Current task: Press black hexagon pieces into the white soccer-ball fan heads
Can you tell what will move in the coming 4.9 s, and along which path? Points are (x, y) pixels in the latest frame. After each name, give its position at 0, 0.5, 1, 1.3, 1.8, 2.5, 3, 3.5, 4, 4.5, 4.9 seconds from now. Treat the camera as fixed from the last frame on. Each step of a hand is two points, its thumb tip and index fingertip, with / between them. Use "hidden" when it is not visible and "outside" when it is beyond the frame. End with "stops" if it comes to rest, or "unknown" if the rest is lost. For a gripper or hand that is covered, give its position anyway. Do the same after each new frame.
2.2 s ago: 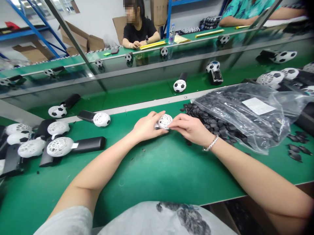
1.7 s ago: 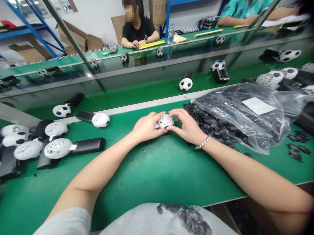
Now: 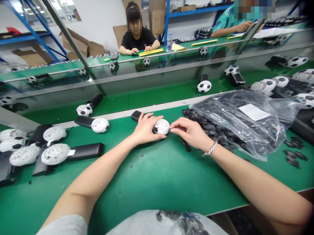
soccer-ball fan with black handle: (159, 126) (159, 126) (159, 125) (162, 129) (162, 128) (162, 128) (162, 127) (158, 120) (164, 125) (163, 129) (165, 128)
left hand: (166, 138)/(164, 118) (166, 135)/(164, 119) (163, 139)/(166, 121) (168, 142)/(170, 125) (163, 141)/(169, 124) (168, 142)/(169, 124) (167, 139)/(170, 126) (163, 131)/(161, 117) (161, 136)/(165, 122) (161, 140)/(168, 124) (162, 140)/(167, 124)
right hand: (172, 130)/(170, 130) (166, 132)/(168, 127) (187, 124)/(188, 125) (182, 126)/(183, 126) (183, 128)/(182, 129) (171, 133)/(171, 133) (166, 134)/(169, 133) (181, 127)/(182, 127) (183, 129)/(179, 130) (173, 131)/(166, 131) (173, 131)/(171, 132)

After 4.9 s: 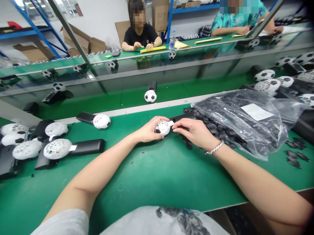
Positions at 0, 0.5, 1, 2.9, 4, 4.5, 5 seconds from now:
soccer-ball fan with black handle: (166, 126) (166, 126) (163, 126) (216, 79) stops
soccer-ball fan with black handle: hidden (35, 111) (35, 111) (104, 75) (169, 126) (174, 130) (170, 127)
left hand: (163, 138)/(169, 122) (170, 136)/(169, 122) (169, 134)/(169, 123) (106, 80)/(104, 88) (151, 132)/(154, 122) (171, 138)/(172, 119) (163, 135)/(168, 116)
right hand: (175, 129)/(173, 130) (171, 130)/(171, 132) (168, 129)/(171, 131) (189, 115)/(187, 116) (186, 120)/(182, 120) (184, 119)/(182, 120) (178, 126)/(176, 126)

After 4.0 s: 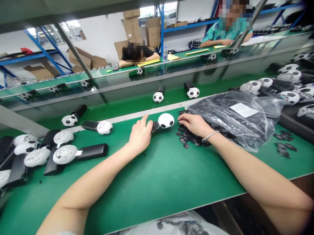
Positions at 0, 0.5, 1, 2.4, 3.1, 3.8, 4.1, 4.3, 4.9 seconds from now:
soccer-ball fan with black handle: (161, 123) (168, 128) (163, 126) (163, 122) (160, 125) (161, 125) stops
left hand: (150, 134)/(152, 125) (168, 138)/(168, 121) (161, 136)/(164, 118) (152, 128)/(165, 119) (154, 127)/(164, 120) (169, 137)/(167, 121) (167, 140)/(168, 123) (164, 141)/(166, 123) (165, 141)/(169, 125)
right hand: (181, 122)/(177, 122) (178, 121)/(177, 122) (173, 126)/(172, 127) (182, 119)/(181, 120) (173, 128)/(173, 129) (168, 133)/(167, 125) (176, 124)/(176, 122) (184, 124)/(184, 125) (179, 126)/(177, 127)

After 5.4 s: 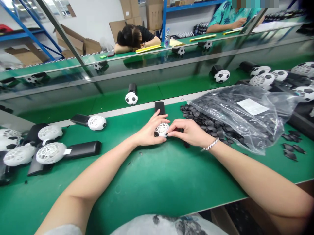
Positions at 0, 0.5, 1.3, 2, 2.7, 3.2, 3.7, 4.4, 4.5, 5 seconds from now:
soccer-ball fan with black handle: (162, 127) (166, 126) (168, 124) (161, 125) (166, 131) (150, 101) (147, 87) stops
soccer-ball fan with black handle: (91, 122) (91, 122) (91, 122) (91, 122) (91, 122) (91, 122) (91, 122) (150, 115) (161, 118) (162, 119)
left hand: (166, 141)/(171, 124) (168, 137)/(172, 126) (162, 136)/(167, 120) (166, 136)/(166, 120) (167, 133)/(166, 121) (152, 110)/(151, 98) (97, 113)/(105, 103) (149, 125)/(148, 118) (159, 127)/(158, 118) (160, 129)/(166, 109)
right hand: (169, 134)/(169, 135) (167, 132)/(173, 131) (181, 127)/(176, 127) (169, 128)/(165, 131) (165, 128)/(168, 125) (183, 119)/(184, 113) (190, 115)/(189, 116) (180, 120)/(181, 122) (182, 119)/(181, 121) (175, 122)/(174, 122)

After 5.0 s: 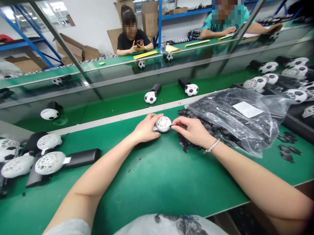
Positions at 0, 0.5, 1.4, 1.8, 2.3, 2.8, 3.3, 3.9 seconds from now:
left hand: (159, 134)/(164, 115) (167, 134)/(166, 116) (155, 131)/(161, 115) (154, 129)/(166, 117) (153, 129)/(166, 118) (169, 138)/(164, 118) (168, 135)/(166, 119) (163, 139)/(165, 120)
right hand: (172, 127)/(172, 128) (168, 130)/(170, 129) (181, 119)/(178, 119) (184, 123)/(184, 124) (183, 120)/(182, 122) (171, 130)/(169, 131) (168, 131)/(169, 129) (186, 118)/(186, 118)

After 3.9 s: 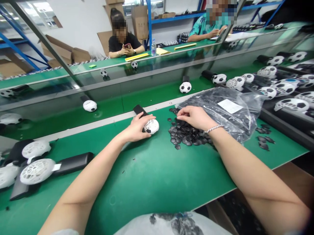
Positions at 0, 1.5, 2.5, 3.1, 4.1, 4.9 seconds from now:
soccer-ball fan with black handle: (149, 125) (151, 123) (154, 125) (154, 123) (154, 127) (151, 117)
left hand: (155, 139)/(157, 120) (151, 135)/(156, 121) (159, 134)/(160, 122) (157, 134)/(157, 120) (152, 137)/(157, 120) (149, 123)/(149, 112)
right hand: (176, 117)/(176, 117) (161, 129)/(160, 129) (159, 130)/(155, 127) (168, 126)/(169, 126) (160, 130)/(158, 131) (165, 122)/(166, 120)

